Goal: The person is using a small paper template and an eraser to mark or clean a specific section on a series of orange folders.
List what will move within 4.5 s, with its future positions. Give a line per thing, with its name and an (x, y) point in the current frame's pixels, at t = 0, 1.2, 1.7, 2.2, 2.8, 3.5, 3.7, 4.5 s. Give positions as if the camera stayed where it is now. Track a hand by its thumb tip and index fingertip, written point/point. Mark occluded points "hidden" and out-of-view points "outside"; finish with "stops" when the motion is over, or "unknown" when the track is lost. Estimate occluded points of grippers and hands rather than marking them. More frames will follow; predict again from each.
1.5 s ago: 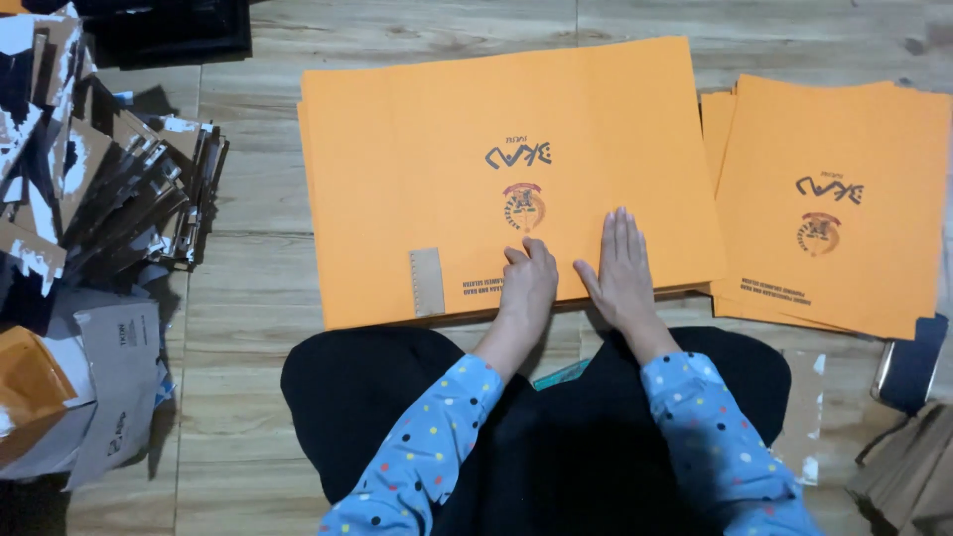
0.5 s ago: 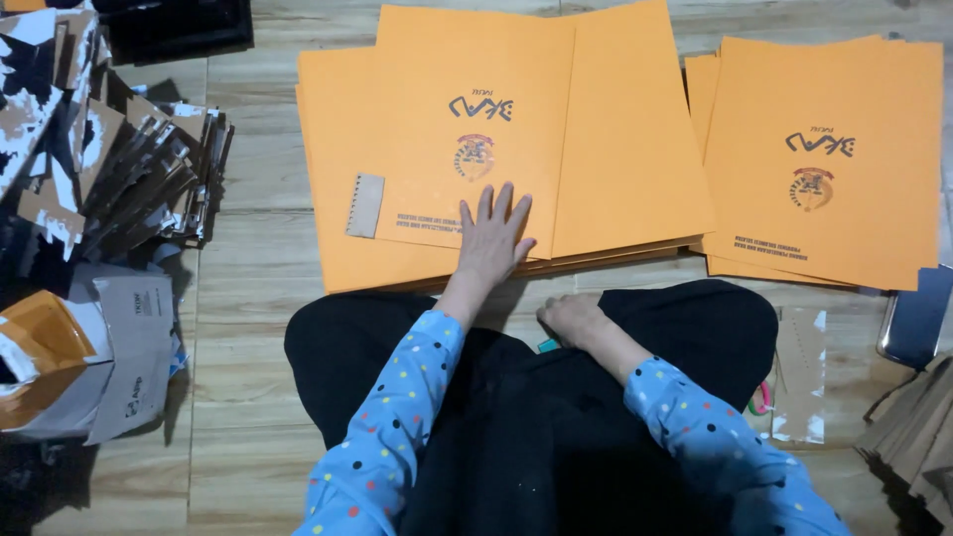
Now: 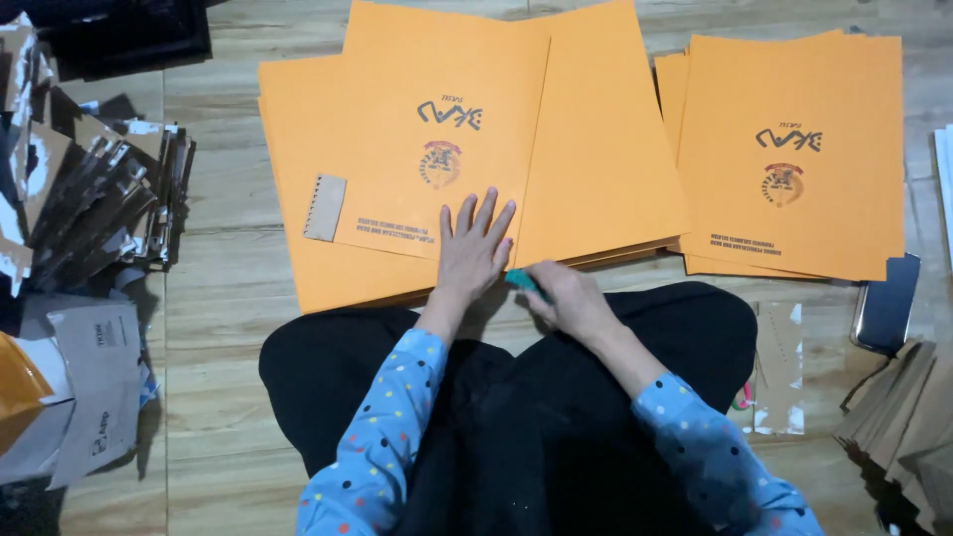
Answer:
orange printed folder: (438, 137) (436, 149) (438, 144) (440, 145) (441, 142) (667, 108) (694, 105) (658, 110)
small brown cardboard template: (325, 207) (325, 207) (325, 207) (325, 207) (325, 207) (325, 207) (325, 207) (467, 247)
teal stick-shaped eraser tool: (523, 281) (517, 226) (515, 318) (504, 337) stops
left hand: (507, 240)/(513, 205) (487, 231)/(492, 194) (487, 236)/(491, 199) (491, 280)/(481, 236) (489, 298)/(482, 244) (405, 266)/(385, 228) (489, 260)/(461, 213) (483, 286)/(456, 213)
right hand: (524, 294)/(523, 275) (524, 233)/(526, 223) (526, 315)/(523, 315) (517, 269)/(515, 269) (505, 262)/(510, 268) (795, 209)/(794, 198) (811, 211)/(809, 198) (783, 202)/(783, 190)

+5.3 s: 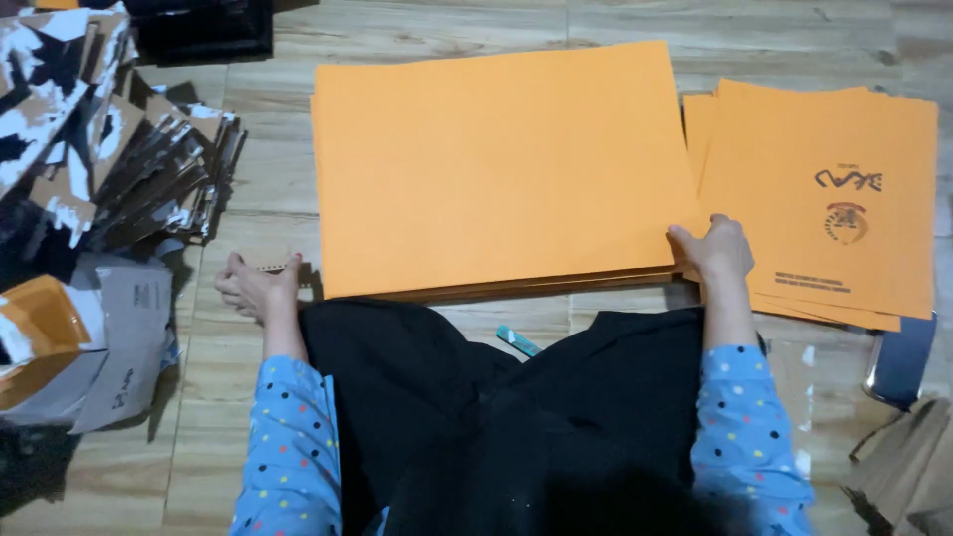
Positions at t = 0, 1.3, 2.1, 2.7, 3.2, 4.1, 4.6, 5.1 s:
orange printed folder: (503, 168) (510, 169) (515, 168) (548, 164) (604, 155) (603, 153) (586, 164) (586, 164)
small brown cardboard template: (277, 264) (268, 274) (281, 270) (290, 244) (267, 228) (414, 251) stops
left hand: (295, 256)/(235, 254) (333, 253)/(318, 233) (307, 267)/(248, 270) (315, 251)/(263, 232) (297, 251)/(231, 203) (423, 282)/(412, 223) stops
right hand: (673, 226)/(715, 220) (700, 231)/(709, 236) (667, 234)/(695, 242) (721, 222)/(740, 217) (768, 219)/(793, 214) (756, 221)/(780, 217) (771, 225)/(820, 243) (419, 274)/(417, 234)

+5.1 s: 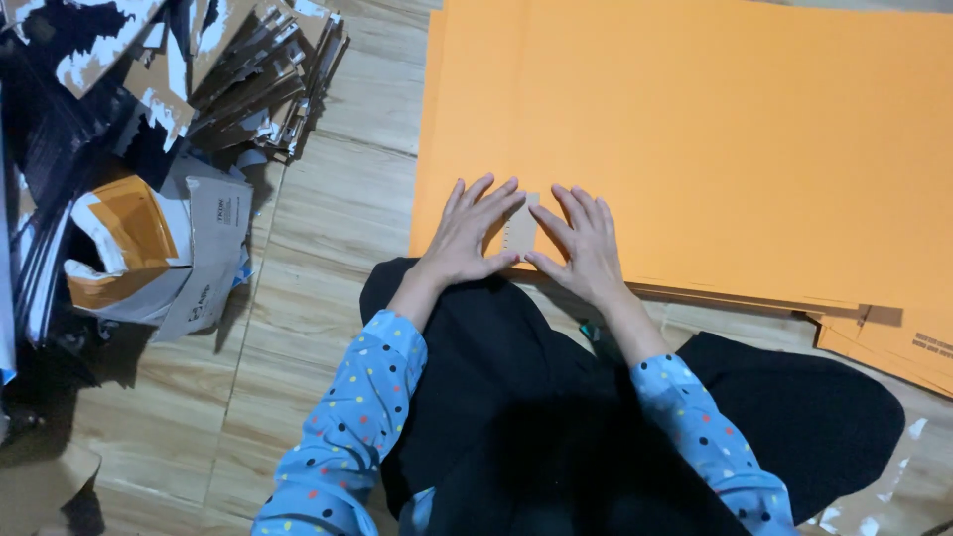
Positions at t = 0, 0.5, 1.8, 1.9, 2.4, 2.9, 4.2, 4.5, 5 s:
left hand: (522, 263)/(523, 194) (502, 250)/(504, 198) unknown

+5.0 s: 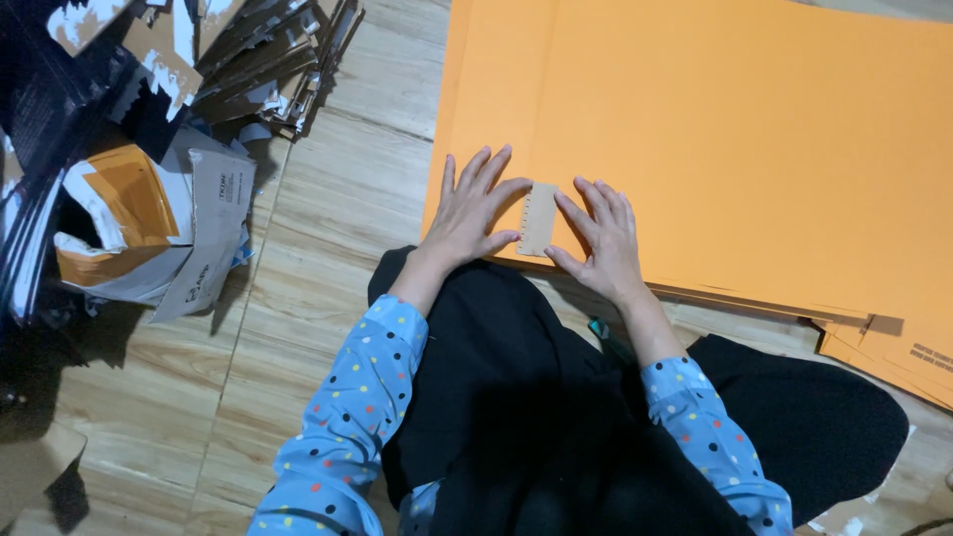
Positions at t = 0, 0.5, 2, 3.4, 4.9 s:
orange printed folder: (742, 152) (742, 152) (780, 161) (687, 139) (694, 142)
left hand: (522, 239)/(531, 187) (517, 236)/(527, 212) (536, 233)/(543, 213) (532, 233)/(544, 210) (547, 234)/(556, 212)
right hand: (544, 249)/(555, 196) (545, 249)/(555, 195) outside (574, 256)/(567, 239) (574, 258)/(574, 235)

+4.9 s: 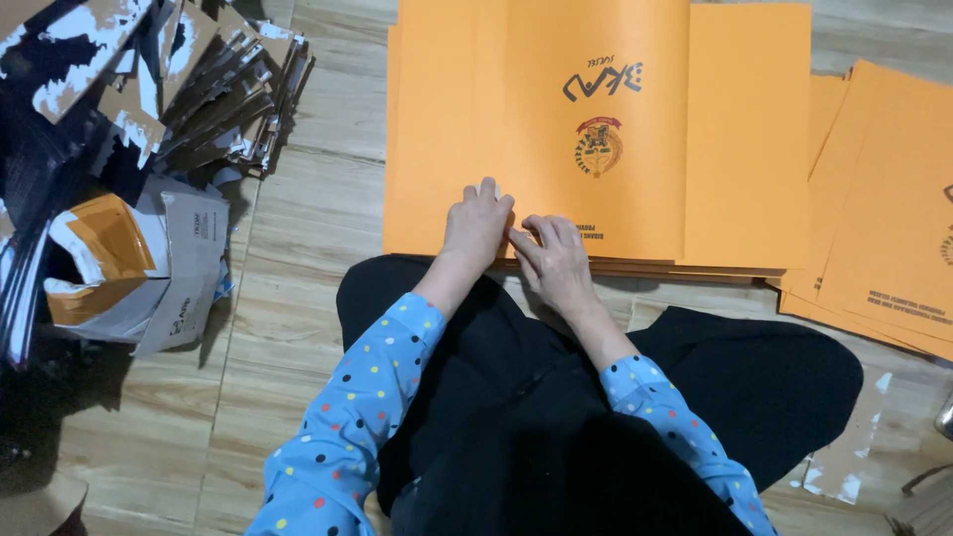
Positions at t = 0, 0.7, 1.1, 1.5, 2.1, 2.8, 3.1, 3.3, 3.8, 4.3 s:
left hand: (496, 232)/(499, 210) (479, 235)/(498, 215) (487, 240)/(497, 215) (497, 241)/(500, 213) (571, 231)/(586, 203) (585, 202)/(587, 189) stops
right hand: (516, 249)/(514, 228) (596, 209)/(633, 166) (598, 210)/(636, 165) (599, 209)/(636, 166) (601, 212)/(641, 168) (625, 132)/(670, 90) (631, 76)/(675, 31) (636, 43)/(678, 1) (641, 69)/(683, 28) (636, 221)/(679, 175)

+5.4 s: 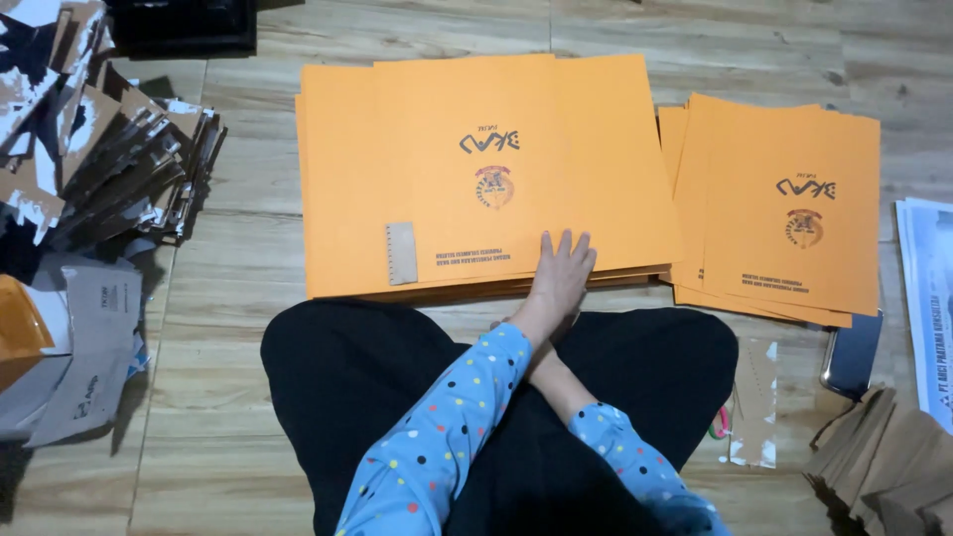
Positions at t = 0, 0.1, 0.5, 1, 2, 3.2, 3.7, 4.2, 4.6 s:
orange printed folder: (479, 168) (478, 168) (456, 158) (460, 147) (461, 143) (474, 157) (786, 183) (771, 207) (771, 207)
small brown cardboard template: (401, 253) (401, 253) (401, 253) (401, 253) (401, 253) (386, 243) (317, 224) (304, 234) (294, 242)
teal stick-shaped eraser tool: hidden hidden (537, 273) (527, 218) (546, 116) (520, 332) stops
left hand: (582, 282)/(590, 252) (580, 289)/(583, 255) (517, 252)/(520, 239) (507, 236)/(508, 198) (506, 236)/(507, 197) (471, 265)/(462, 234) (340, 247)/(336, 219) (248, 268)/(222, 247) (311, 249)/(279, 230)
right hand: (515, 340)/(522, 330) (519, 336)/(524, 327) (538, 290)/(543, 272) (534, 227)/(535, 215) (552, 128)/(556, 115) (564, 244)/(574, 238) (899, 289)/(906, 290) (670, 235)/(700, 229) (638, 245)/(679, 232)

